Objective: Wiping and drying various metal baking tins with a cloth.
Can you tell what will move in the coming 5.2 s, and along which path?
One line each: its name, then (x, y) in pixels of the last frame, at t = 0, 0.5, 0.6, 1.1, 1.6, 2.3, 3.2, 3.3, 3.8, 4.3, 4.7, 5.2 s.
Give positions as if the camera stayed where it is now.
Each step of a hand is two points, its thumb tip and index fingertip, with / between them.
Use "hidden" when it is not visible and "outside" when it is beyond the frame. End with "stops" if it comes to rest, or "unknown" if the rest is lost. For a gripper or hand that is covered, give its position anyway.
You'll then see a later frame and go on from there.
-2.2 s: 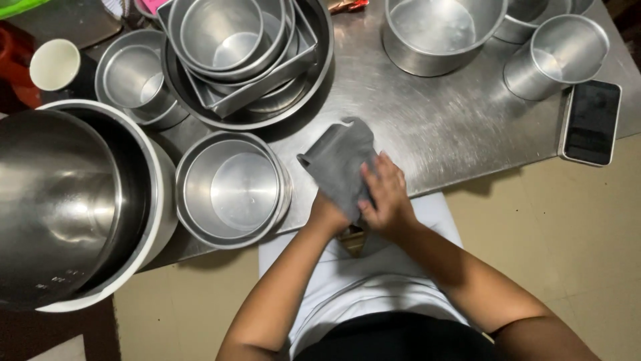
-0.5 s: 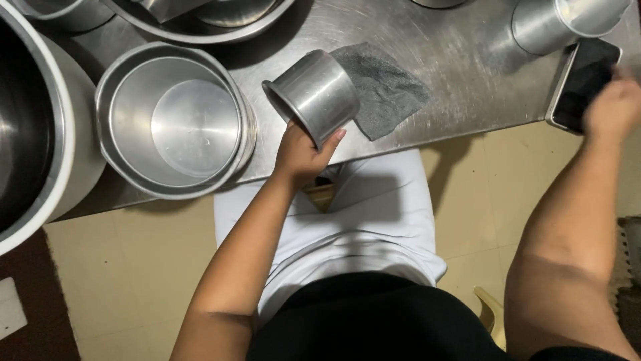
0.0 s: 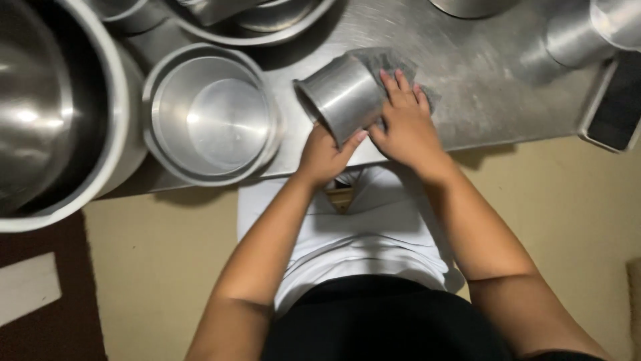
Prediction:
small round metal baking tin: (340, 98) (346, 112) (340, 108) (341, 117) (349, 119) (345, 117) (355, 110) (363, 119) (343, 131) (341, 155) (342, 158) (338, 142)
gray cloth: (396, 82) (349, 111) (346, 89) (336, 111) (348, 110) (342, 110) (383, 128) (390, 142) (335, 105) (328, 135) (352, 141) (332, 122)
left hand: (363, 136)/(361, 121) (363, 150)/(361, 135) (363, 151)/(361, 131) (364, 164)/(365, 131) (363, 164)/(365, 151) (349, 160)/(358, 139) (351, 151)/(353, 141) (353, 148)/(357, 146) (312, 127)/(337, 121) (302, 121)/(339, 120) (299, 123)/(339, 127) (305, 123)/(334, 118)
right hand: (377, 122)/(379, 85) (358, 144)/(345, 124) (331, 128)/(322, 85) (330, 107)/(343, 101) (324, 130)/(332, 80) (348, 167)/(352, 120) (370, 152)/(386, 124) (367, 170)/(389, 139) (323, 153)/(325, 104) (331, 169)/(322, 153) (341, 217)/(313, 181) (333, 179)/(346, 105)

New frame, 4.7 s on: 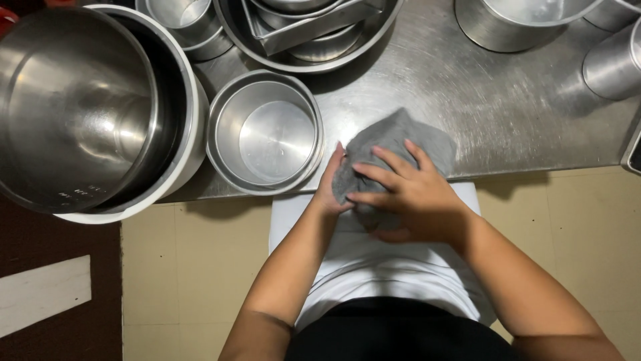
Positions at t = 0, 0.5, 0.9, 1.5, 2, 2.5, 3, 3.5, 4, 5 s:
small round metal baking tin: (376, 175) (372, 160) (365, 171) (371, 170) (370, 168) (378, 168) (383, 160) (378, 170) (373, 182) (371, 181)
gray cloth: (393, 160) (374, 143) (373, 153) (360, 162) (363, 173) (391, 172) (385, 169) (379, 169) (378, 183) (368, 198)
left hand: (336, 142)/(373, 146) (342, 142)/(368, 137) (336, 143)/(364, 141) (330, 141)/(368, 140) (325, 139)/(373, 144) (334, 147)/(374, 150) (340, 143)/(367, 144) (342, 147)/(367, 143) (320, 146)/(370, 152) (316, 146)/(369, 147)
right hand: (379, 231)/(354, 197) (372, 195)/(386, 127) (351, 212)/(347, 169) (357, 186)/(351, 137) (345, 164)/(355, 155) (395, 154)/(390, 145) (370, 200)/(391, 173) (359, 184)/(345, 136) (358, 207)/(352, 185) (342, 185)/(352, 175)

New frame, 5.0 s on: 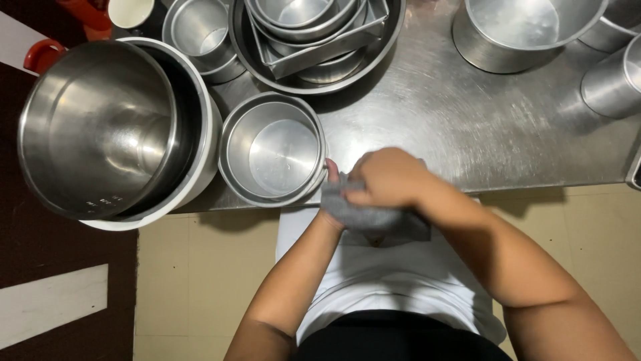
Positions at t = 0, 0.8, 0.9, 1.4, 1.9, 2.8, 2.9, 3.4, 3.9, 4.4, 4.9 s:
small round metal baking tin: (379, 193) (388, 190) (386, 188) (410, 176) (402, 182) (384, 186) (387, 187) (395, 189) (399, 184) (395, 169) (391, 164)
gray cloth: (375, 209) (393, 202) (403, 200) (444, 211) (386, 197) (397, 166) (386, 188) (384, 215) (387, 203) (369, 188) (377, 169)
left hand: (324, 159)/(377, 160) (360, 165)/(385, 171) (358, 163)/(385, 168) (368, 162)/(393, 159) (379, 162)/(393, 157) (354, 153)/(388, 163) (354, 155)/(384, 165) (374, 161)/(395, 176) (372, 157)/(391, 163) (362, 147)/(385, 148) (373, 151)/(387, 154)
right hand: (348, 196)/(359, 186) (391, 234)/(380, 206) (410, 221)/(395, 198) (433, 205)/(431, 188) (389, 183)/(392, 163) (390, 145)/(417, 151) (369, 160)/(391, 157) (361, 256)/(353, 235) (386, 236)/(369, 208) (374, 219)/(363, 162) (357, 173)/(344, 148)

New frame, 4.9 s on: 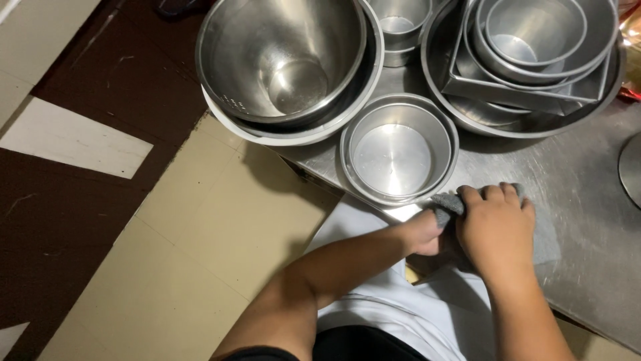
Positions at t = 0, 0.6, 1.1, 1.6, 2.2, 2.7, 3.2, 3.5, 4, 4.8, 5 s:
small round metal baking tin: (476, 229) (477, 242) (482, 229) (481, 232) (479, 231) (473, 237) (468, 244) (461, 229) (466, 233) (467, 245) (464, 244)
gray cloth: (486, 226) (485, 247) (490, 226) (479, 234) (481, 256) (477, 250) (470, 250) (471, 242) (463, 243) (461, 252) (471, 251)
left hand: (467, 208)/(479, 218) (453, 208)/(473, 224) (449, 187)/(483, 205) (461, 203)/(481, 221) (457, 200)/(483, 217) (437, 246)/(458, 230) (423, 248)/(454, 219) (452, 208)/(466, 219) (436, 190)/(474, 215) (453, 211)/(465, 219) (452, 195)/(476, 215)
right hand: (462, 217)/(466, 189) (467, 276)/(482, 223) (450, 237)/(464, 189) (480, 225)/(476, 193) (491, 251)/(520, 220) (478, 254)/(449, 226) (491, 261)/(460, 246) (527, 206)/(511, 189) (459, 213)/(467, 211) (464, 210)/(478, 217) (470, 195)/(476, 206)

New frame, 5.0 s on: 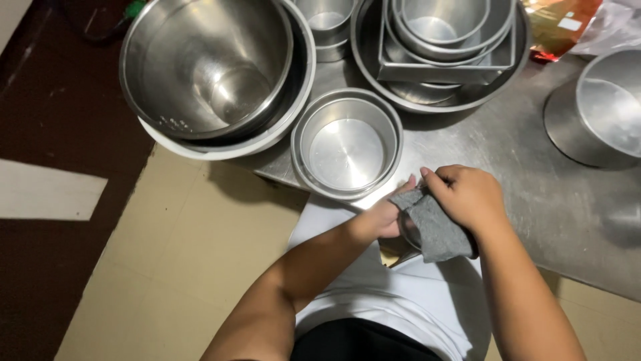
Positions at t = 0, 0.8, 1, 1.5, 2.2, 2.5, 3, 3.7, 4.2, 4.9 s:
small round metal baking tin: (433, 221) (448, 214) (450, 206) (436, 212) (433, 215) (433, 213) (435, 212) (431, 216) (431, 220) (425, 222)
gray cloth: (437, 227) (459, 246) (461, 241) (437, 214) (440, 217) (481, 215) (456, 214) (451, 224) (442, 221) (429, 234)
left hand: (413, 176)/(439, 190) (414, 179)/(431, 187) (414, 177)/(432, 186) (419, 196)/(433, 193) (408, 185)/(429, 188) (410, 186)/(428, 192) (412, 181)/(437, 188) (403, 178)/(436, 193) (413, 193)/(429, 201) (393, 176)/(433, 198)
right hand: (425, 174)/(434, 183) (475, 240)/(487, 216) (452, 239)/(493, 214) (428, 201)/(457, 153) (434, 187)/(449, 187) (402, 231)/(411, 204) (441, 188)/(447, 155) (402, 212)/(401, 206) (446, 177)/(454, 180) (416, 202)/(428, 203)

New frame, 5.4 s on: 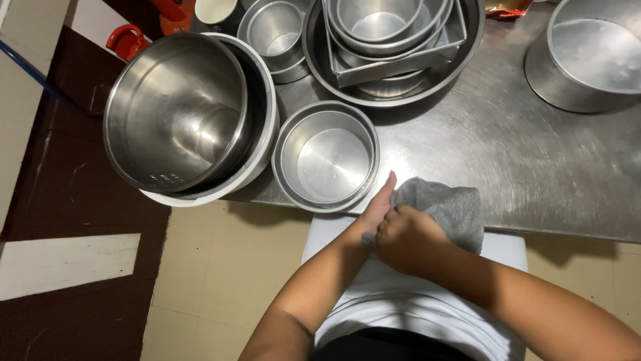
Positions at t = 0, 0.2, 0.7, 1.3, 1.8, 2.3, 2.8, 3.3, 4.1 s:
small round metal baking tin: (421, 213) (421, 214) (420, 193) (431, 183) (419, 180) (424, 195) (424, 203) (423, 197) (429, 188)
gray cloth: (441, 209) (438, 214) (437, 189) (449, 201) (431, 197) (442, 183) (423, 200) (414, 201) (428, 185)
left hand: (385, 181)/(405, 206) (383, 169)/(420, 193) (385, 166)/(420, 170) (387, 165)/(416, 168) (396, 174)/(416, 175) (400, 172)/(428, 178) (407, 176)/(436, 187) (405, 179)/(421, 177) (392, 167)/(414, 168)
right hand: (382, 248)/(395, 242) (396, 268)/(397, 255) (415, 233)/(423, 187) (408, 222)/(477, 191) (413, 220)/(432, 176) (413, 208)/(403, 167) (406, 178)/(415, 175) (406, 199)/(414, 183) (408, 224)/(411, 154)

